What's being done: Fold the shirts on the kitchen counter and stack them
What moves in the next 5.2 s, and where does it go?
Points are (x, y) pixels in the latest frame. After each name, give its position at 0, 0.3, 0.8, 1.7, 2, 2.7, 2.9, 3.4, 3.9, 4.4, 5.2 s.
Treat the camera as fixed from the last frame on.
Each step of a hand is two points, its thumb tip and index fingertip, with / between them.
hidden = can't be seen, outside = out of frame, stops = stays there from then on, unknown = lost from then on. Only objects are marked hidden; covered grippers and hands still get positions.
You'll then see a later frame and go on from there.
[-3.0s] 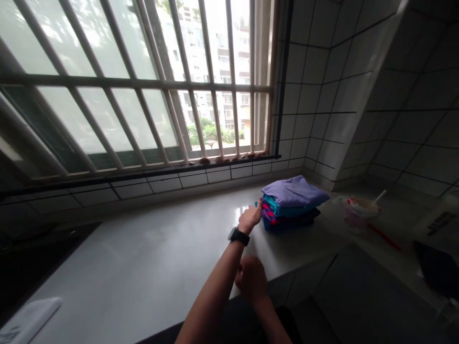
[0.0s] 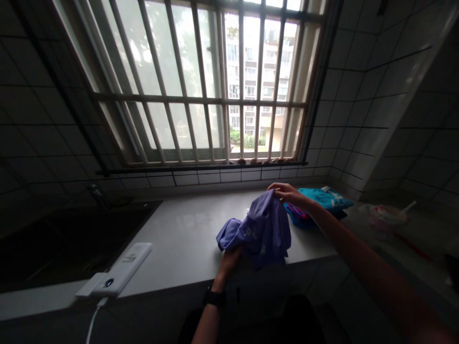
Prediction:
lavender T-shirt: (260, 230) (253, 234) (250, 239) (261, 243) (266, 260) (244, 293) (249, 293) (248, 286) (272, 290) (284, 258) (286, 266)
left hand: (244, 242)/(243, 237) (245, 240)/(242, 232) (241, 239)/(234, 229) (262, 266)/(259, 243) (257, 262)/(259, 262) (231, 236)/(231, 247) (223, 239)/(223, 248) (212, 240)/(211, 255) (252, 273)/(250, 257) (290, 304)/(285, 272) (250, 259)/(248, 235)
right hand: (271, 192)/(265, 193) (273, 229)/(267, 219) (269, 236)/(264, 234) (280, 253)/(278, 241) (290, 273)/(283, 269) unknown

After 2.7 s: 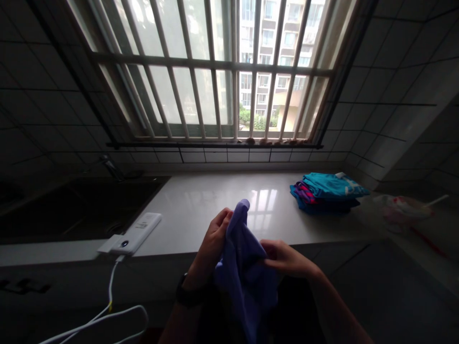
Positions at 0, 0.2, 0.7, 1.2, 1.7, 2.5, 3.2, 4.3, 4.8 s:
lavender T-shirt: (245, 269) (250, 271) (250, 265) (273, 275) (287, 241) (284, 250) (253, 256) (256, 263) (251, 225)
left hand: (234, 214)/(234, 224) (226, 216)/(226, 224) (216, 215)/(214, 230) (254, 250)/(252, 235) (288, 280)/(286, 252) (252, 236)/(252, 214) (223, 215)/(221, 218) (239, 234)/(236, 229) (211, 176)/(206, 180)

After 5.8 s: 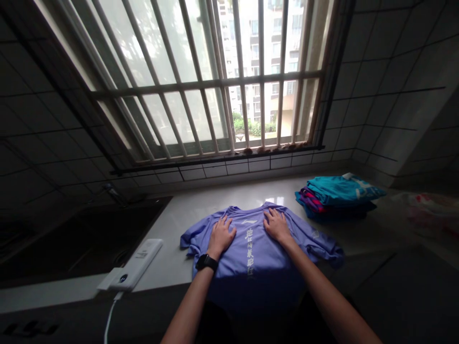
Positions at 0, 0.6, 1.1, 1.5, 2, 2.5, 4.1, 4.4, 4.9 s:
left hand: (234, 229)/(231, 219) (236, 225)/(238, 225) (229, 226)/(234, 217) (223, 221)/(227, 218) (231, 224)/(227, 207) (234, 226)/(234, 221) stops

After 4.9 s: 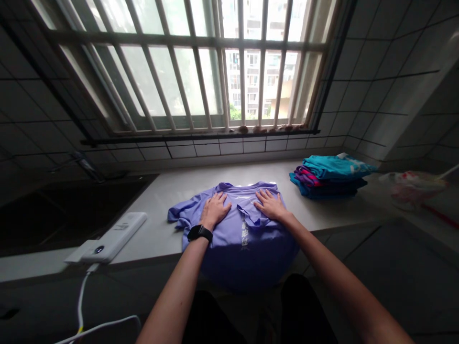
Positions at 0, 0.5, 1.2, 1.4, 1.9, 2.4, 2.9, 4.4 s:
left hand: (228, 203)/(227, 196) (194, 202)/(191, 197) (199, 179)/(200, 182) (233, 191)/(234, 190) (241, 203)/(242, 206) (247, 215)/(251, 206) (223, 204)/(219, 202) (224, 201)/(226, 199)
right hand: (254, 203)/(255, 193) (259, 198)/(263, 190) (259, 198)/(263, 190) (259, 198)/(263, 190) (260, 199)/(263, 190) (260, 199)/(263, 190) (269, 195)/(271, 193) (269, 195)/(261, 192)

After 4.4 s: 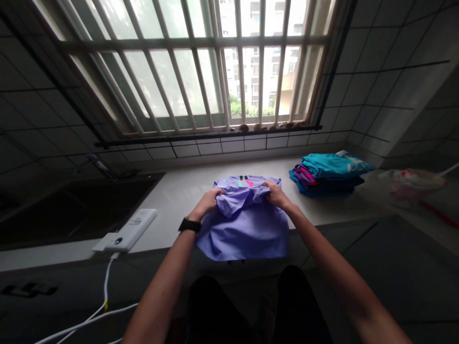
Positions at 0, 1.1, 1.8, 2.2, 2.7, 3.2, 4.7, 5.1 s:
lavender T-shirt: (244, 217) (242, 214) (248, 215) (250, 215) (249, 209) (246, 206) (242, 211) (244, 213)
left hand: (224, 199)/(226, 198) (224, 224)/(220, 214) (228, 234)/(224, 220) (218, 247)/(231, 234) (209, 202)/(212, 199) (228, 212)/(229, 208) (236, 216)/(229, 206) (232, 249)/(238, 226)
right hand: (267, 193)/(259, 190) (272, 212)/(267, 202) (261, 222)/(261, 210) (282, 246)/(266, 229) (283, 197)/(275, 188) (265, 211)/(259, 205) (256, 206)/(250, 200) (265, 226)/(248, 212)

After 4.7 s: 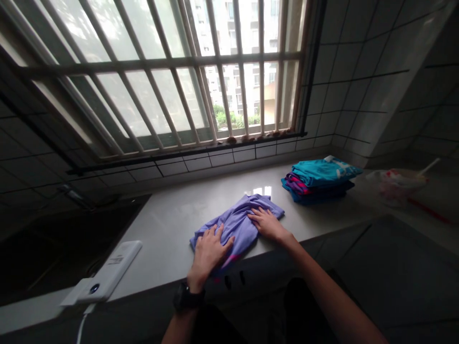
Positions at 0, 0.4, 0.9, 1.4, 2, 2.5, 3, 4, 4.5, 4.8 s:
lavender T-shirt: (238, 229) (240, 233) (234, 216) (239, 220) (189, 213) (185, 211) (180, 210) stops
turquoise T-shirt with white print: (323, 172) (323, 172) (323, 172) (323, 172) (323, 172) (323, 172) (323, 172) (323, 172) (323, 171) (283, 156)
left hand: (232, 236)/(224, 225) (231, 274)/(235, 248) (217, 210)/(217, 198) (234, 221)/(223, 211) (189, 214)/(182, 204) unknown
right hand: (253, 221)/(245, 215) (264, 243)/(244, 231) (251, 213)/(249, 213) (251, 216)/(246, 213) (251, 214)/(247, 213) (249, 216)/(245, 215) (248, 216)/(245, 215) (252, 210)/(249, 205) (307, 172)/(306, 171) (286, 136)/(288, 139)

